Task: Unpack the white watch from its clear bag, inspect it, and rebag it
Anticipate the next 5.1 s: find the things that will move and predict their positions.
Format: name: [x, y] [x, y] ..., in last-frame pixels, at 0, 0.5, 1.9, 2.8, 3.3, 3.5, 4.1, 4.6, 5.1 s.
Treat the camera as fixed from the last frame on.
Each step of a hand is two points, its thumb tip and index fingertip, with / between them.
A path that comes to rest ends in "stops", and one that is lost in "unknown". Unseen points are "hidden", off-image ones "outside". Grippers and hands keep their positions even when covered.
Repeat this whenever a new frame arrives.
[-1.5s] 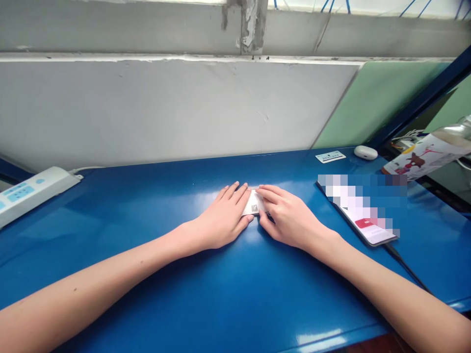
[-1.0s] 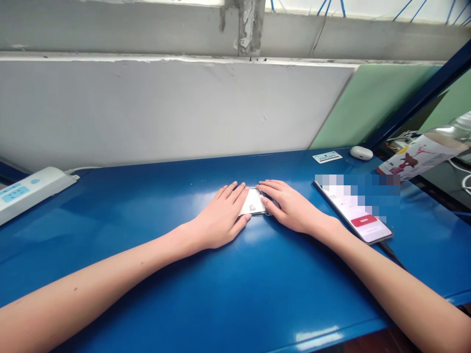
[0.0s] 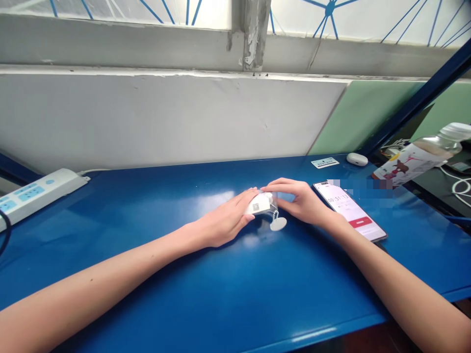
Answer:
left hand: [254, 216]/[261, 193] [254, 216]/[246, 178] [248, 208]/[246, 204] [260, 232]/[251, 192] [260, 237]/[250, 191] [259, 233]/[251, 189] [243, 202]/[245, 189] [253, 221]/[244, 191] [252, 222]/[241, 190]
right hand: [272, 199]/[261, 194] [272, 186]/[268, 190] [266, 214]/[261, 189] [273, 229]/[266, 185] [272, 234]/[261, 187] [271, 234]/[259, 188] [272, 214]/[264, 190] [273, 219]/[264, 189] [273, 222]/[264, 189]

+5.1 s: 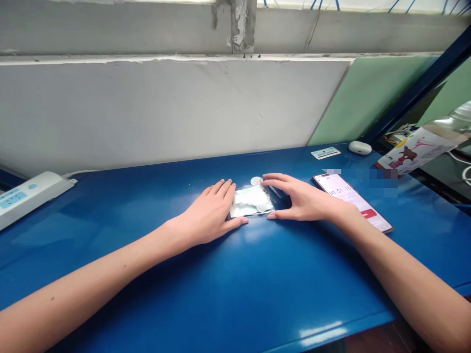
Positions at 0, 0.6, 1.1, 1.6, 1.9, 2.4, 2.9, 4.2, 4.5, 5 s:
left hand: [247, 220]/[236, 187] [243, 215]/[236, 195] [239, 197]/[245, 183] [240, 221]/[248, 195] [243, 228]/[243, 196] [244, 228]/[247, 194] [244, 228]/[248, 194] [242, 218]/[249, 194] [242, 217]/[247, 192] [242, 218]/[247, 190]
right hand: [270, 220]/[260, 184] [270, 211]/[259, 188] [271, 186]/[271, 189] [268, 204]/[261, 188] [270, 222]/[261, 187] [259, 212]/[257, 191] [272, 200]/[252, 189] [266, 205]/[260, 201] [263, 205]/[259, 202] [268, 196]/[267, 197]

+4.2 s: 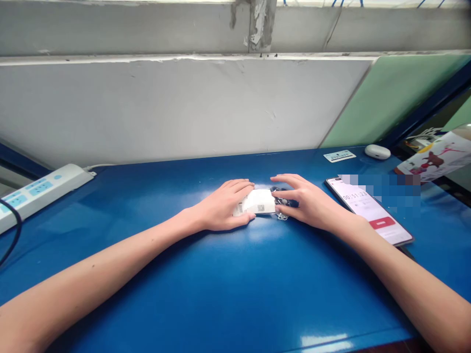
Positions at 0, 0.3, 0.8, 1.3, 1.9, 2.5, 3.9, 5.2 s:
clear plastic bag with white label: [258, 202] [258, 201] [258, 200] [258, 200] [258, 200] [259, 201] [257, 200] [244, 195]
white wristwatch: hidden hidden hidden hidden hidden hidden [305, 158] [257, 152]
left hand: [252, 217]/[259, 193] [252, 217]/[257, 191] [252, 217]/[257, 190] [252, 215]/[257, 190] [253, 216]/[257, 190] [252, 215]/[258, 191] [250, 217]/[256, 193] [284, 190]/[293, 215]
right hand: [277, 206]/[270, 201] [274, 205]/[269, 202] [279, 197]/[278, 198] [274, 204]/[269, 199] [280, 202]/[275, 196] [278, 207]/[274, 193] [311, 162]/[302, 155] [261, 128]/[235, 147]

